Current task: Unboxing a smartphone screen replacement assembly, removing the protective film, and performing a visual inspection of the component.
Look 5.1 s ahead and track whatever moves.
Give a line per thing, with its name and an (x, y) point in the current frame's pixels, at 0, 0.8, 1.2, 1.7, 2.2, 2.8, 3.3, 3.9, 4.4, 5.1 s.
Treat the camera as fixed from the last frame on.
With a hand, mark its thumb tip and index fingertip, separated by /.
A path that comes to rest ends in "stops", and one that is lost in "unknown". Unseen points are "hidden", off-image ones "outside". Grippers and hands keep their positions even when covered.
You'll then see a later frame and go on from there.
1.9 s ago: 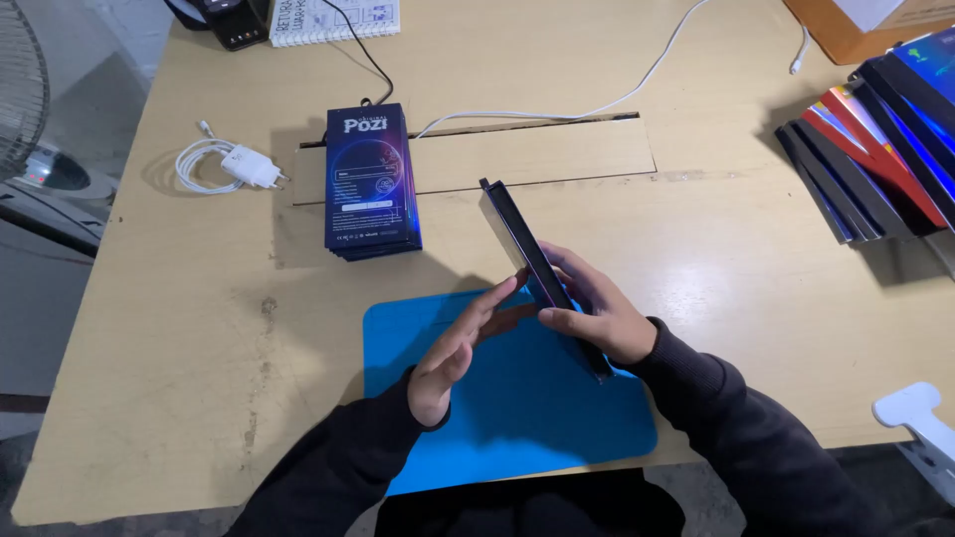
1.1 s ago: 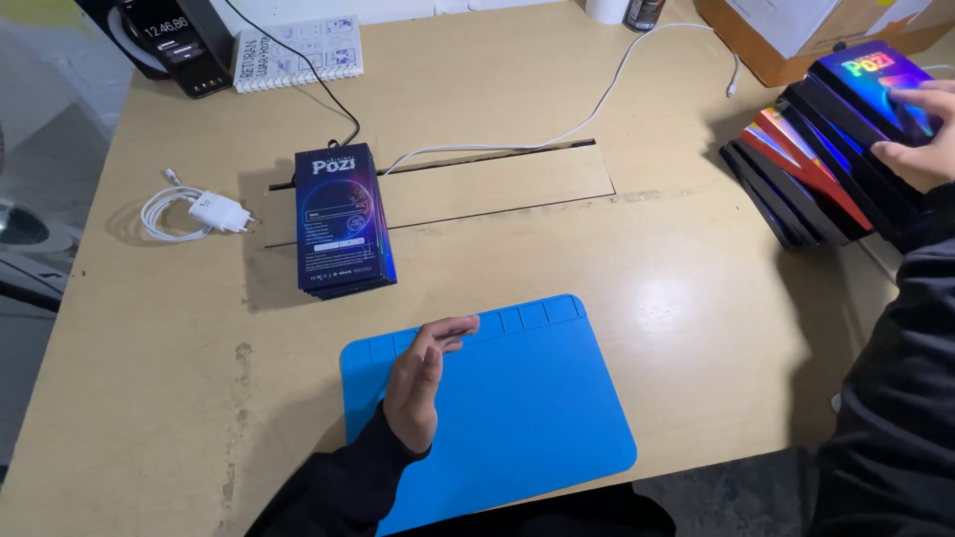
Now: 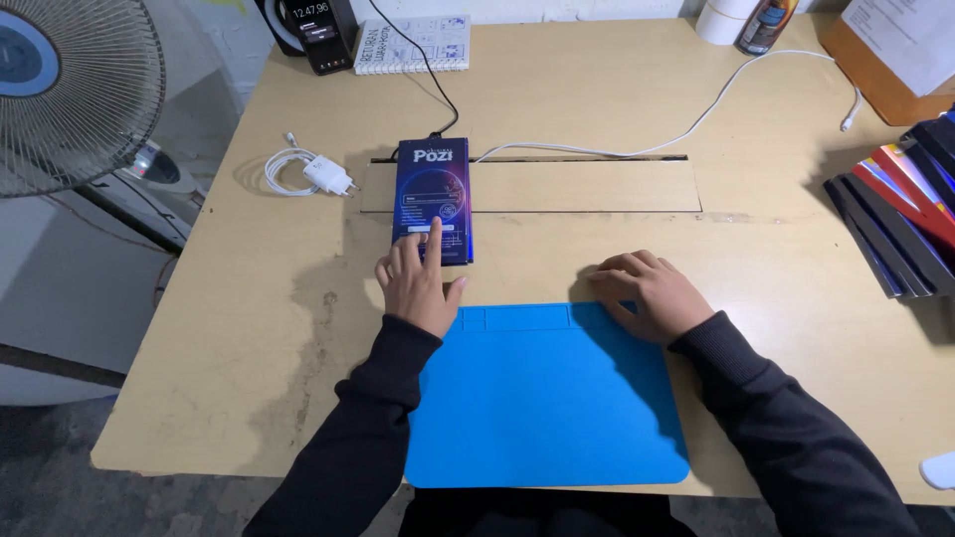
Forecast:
blue Pozi screen box: (431, 198) (523, 251) (568, 280) (550, 282) stops
left hand: (458, 281)/(436, 224) (475, 279)/(481, 266) (533, 336)/(528, 300) (540, 347)/(524, 309) (537, 330)/(512, 308) (529, 338)/(510, 320) (519, 312)/(514, 355) (488, 295)/(499, 368) (517, 315)/(511, 322) (518, 316)/(511, 322)
right hand: (599, 298)/(591, 282) (601, 302)/(597, 261) (614, 271)/(621, 228) (584, 318)/(582, 265) (584, 365)/(562, 309) (591, 367)/(568, 318) (594, 363)/(573, 321) (618, 178)/(596, 159) (562, 218)/(571, 155) (552, 250)/(553, 241)

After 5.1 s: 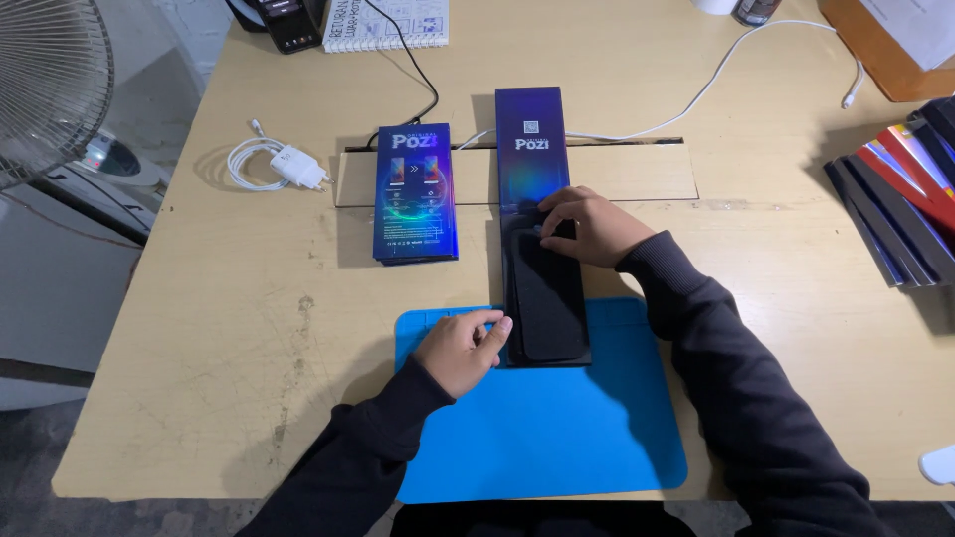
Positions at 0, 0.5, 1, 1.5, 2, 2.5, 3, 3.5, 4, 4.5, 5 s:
blue Pozi screen box: (543, 283) (544, 281) (547, 283) (548, 282) (544, 281) (545, 285) (548, 282) (537, 217) stops
black foam sheet: (549, 295) (573, 287) (625, 252) stops
smartphone screen assembly: hidden (539, 289) (539, 289) (544, 291) (545, 290) (552, 287) (560, 279) (533, 250) (534, 285) (535, 288) (520, 265)
clear printed protective film: hidden (539, 289) (539, 289) (544, 291) (545, 290) (552, 287) (560, 279) (533, 250) (534, 285) (538, 288) (531, 291)
left hand: (509, 320)/(502, 323) (511, 322)/(498, 324) (510, 324)/(501, 324) (532, 382)/(507, 302) (526, 369)/(498, 288) (524, 370)/(497, 286) (521, 372)/(513, 302) (428, 316)/(487, 281) (495, 319)/(504, 292) (523, 325)/(515, 330) (497, 312)/(495, 288)
right hand: (543, 244)/(544, 234) (568, 219)/(567, 215) (618, 202)/(615, 185) (539, 245)/(542, 229) (526, 237)/(544, 225) (550, 223)/(557, 221) (566, 213)/(554, 200) (605, 197)/(604, 191) (611, 256)/(612, 255) (609, 257)/(610, 255) (579, 319)/(578, 321)

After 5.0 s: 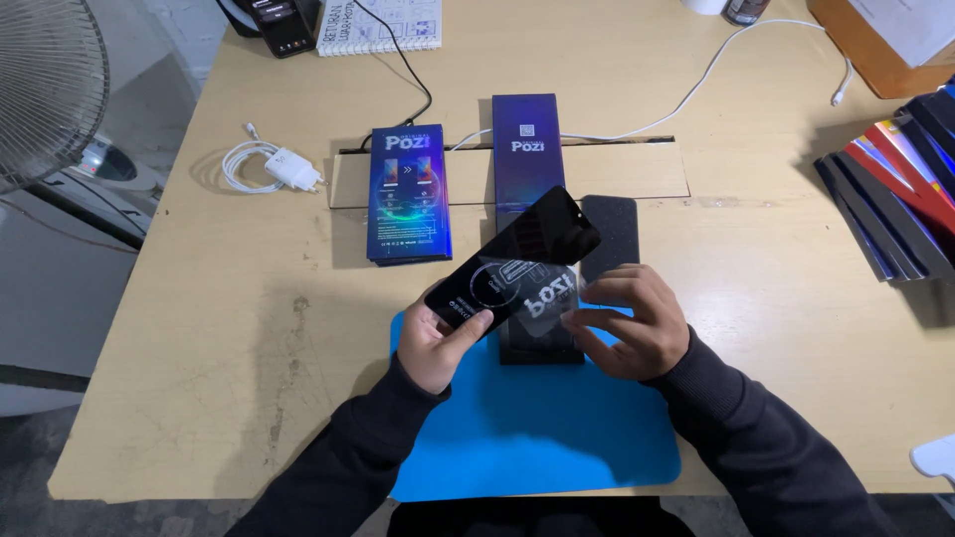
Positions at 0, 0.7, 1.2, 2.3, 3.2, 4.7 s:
smartphone screen assembly: (512, 264) (505, 245) (496, 256) (507, 253) (544, 337) (521, 281)
clear printed protective film: (522, 289) (533, 303) (530, 312) (534, 307) (546, 312) (540, 292)
left hand: (490, 311)/(488, 287) (464, 329)/(460, 323) (486, 309)/(479, 299) (476, 315)/(450, 241) (495, 325)/(514, 326) (453, 293)/(479, 277)
right hand: (571, 317)/(570, 319) (628, 293)/(627, 296) (628, 283)/(630, 290) (628, 294)/(630, 298) (613, 268)/(610, 275) (664, 232)/(661, 239)

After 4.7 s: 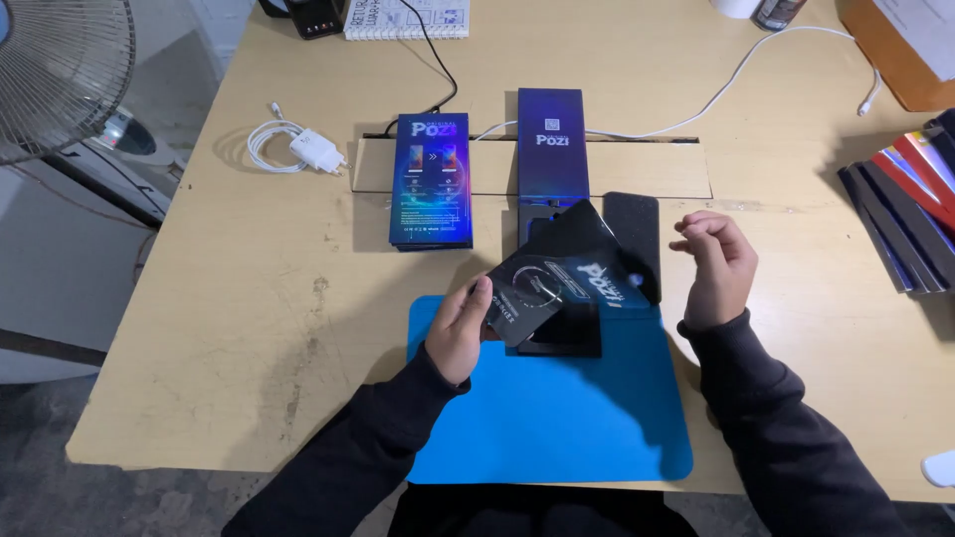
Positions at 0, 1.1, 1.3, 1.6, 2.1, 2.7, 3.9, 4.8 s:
smartphone screen assembly: (546, 272) (534, 253) (533, 260) (536, 264) (548, 267) (564, 323) (530, 359) (536, 362)
clear printed protective film: (564, 283) (540, 274) (533, 262) (536, 264) (548, 267) (564, 323) (530, 359) (536, 362)
left hand: (477, 280)/(501, 267) (474, 285)/(490, 260) (478, 289)/(494, 261) (482, 291)/(497, 263) (474, 308)/(486, 286) (526, 312)/(535, 297) (534, 317)/(527, 308) (502, 303)/(517, 308)
right hand: (690, 231)/(686, 238) (564, 317)/(527, 276) (591, 291)/(558, 246) (612, 274)/(584, 225) (610, 272)/(600, 226) (573, 300)/(568, 306) (544, 340)/(540, 358) (549, 340)/(542, 357)

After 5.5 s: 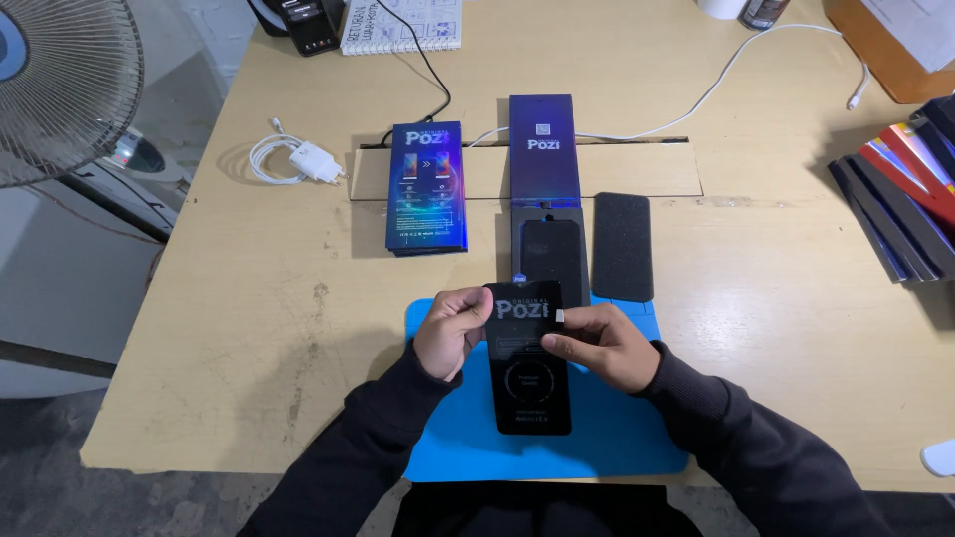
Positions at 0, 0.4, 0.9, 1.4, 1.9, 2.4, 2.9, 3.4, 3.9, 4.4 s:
smartphone screen assembly: (528, 358) (562, 290) (529, 260) (549, 275) (548, 276) (555, 283) (532, 263) (542, 269) (568, 245) (563, 252)
clear printed protective film: (528, 358) (562, 290) hidden hidden hidden hidden hidden hidden hidden hidden
left hand: (492, 289)/(495, 320) (557, 379)/(529, 270) (490, 294)/(507, 273) (539, 331)/(536, 283) (528, 319)/(533, 285) (527, 328)/(544, 298) (523, 321)/(517, 267) (539, 351)/(521, 276) (548, 330)/(552, 362) (541, 330)/(547, 352)
right hand: (543, 335)/(530, 349) (578, 288)/(575, 277) (575, 303)/(573, 275) (555, 307)/(582, 242) (581, 292)/(577, 301) (583, 306)/(610, 277) (621, 371)/(587, 328) (562, 329)/(557, 301) (572, 301)/(568, 278) (563, 303)/(562, 281)

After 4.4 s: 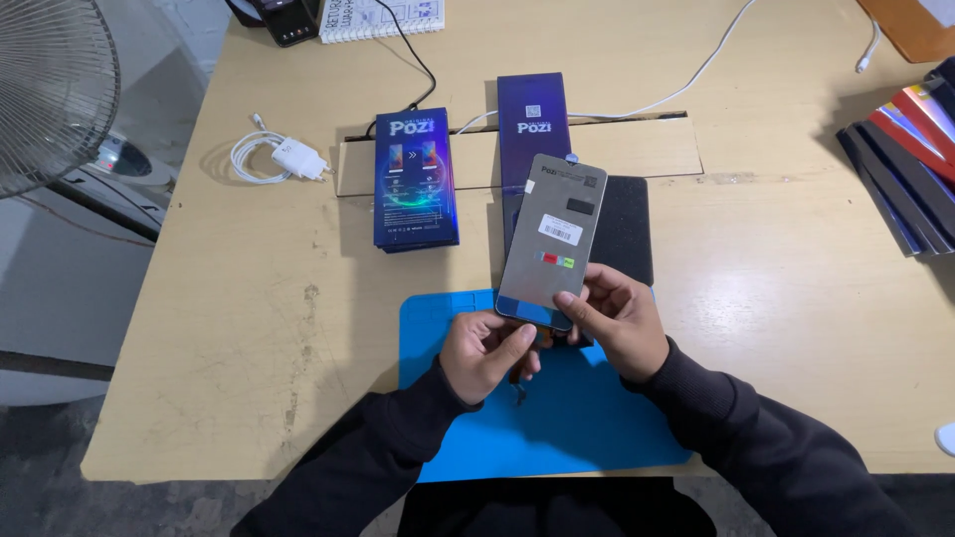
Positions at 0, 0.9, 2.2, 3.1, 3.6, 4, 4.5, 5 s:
smartphone screen assembly: (554, 243) (604, 203) (560, 223) (506, 260) (520, 275) (525, 279) (511, 264) (520, 270)
left hand: (534, 326)/(541, 348) (543, 335)/(541, 295) (549, 379)/(553, 361) (513, 304)/(516, 275) (518, 320)/(517, 287) (502, 315)/(512, 291) (491, 301)/(504, 264) (495, 310)/(511, 269)
right hand: (556, 296)/(554, 273) (595, 258)/(600, 236) (566, 290)/(568, 260) (542, 322)/(547, 264) (543, 318)/(537, 302) (551, 321)/(542, 291) (531, 339)/(548, 271) (532, 337)/(527, 286)

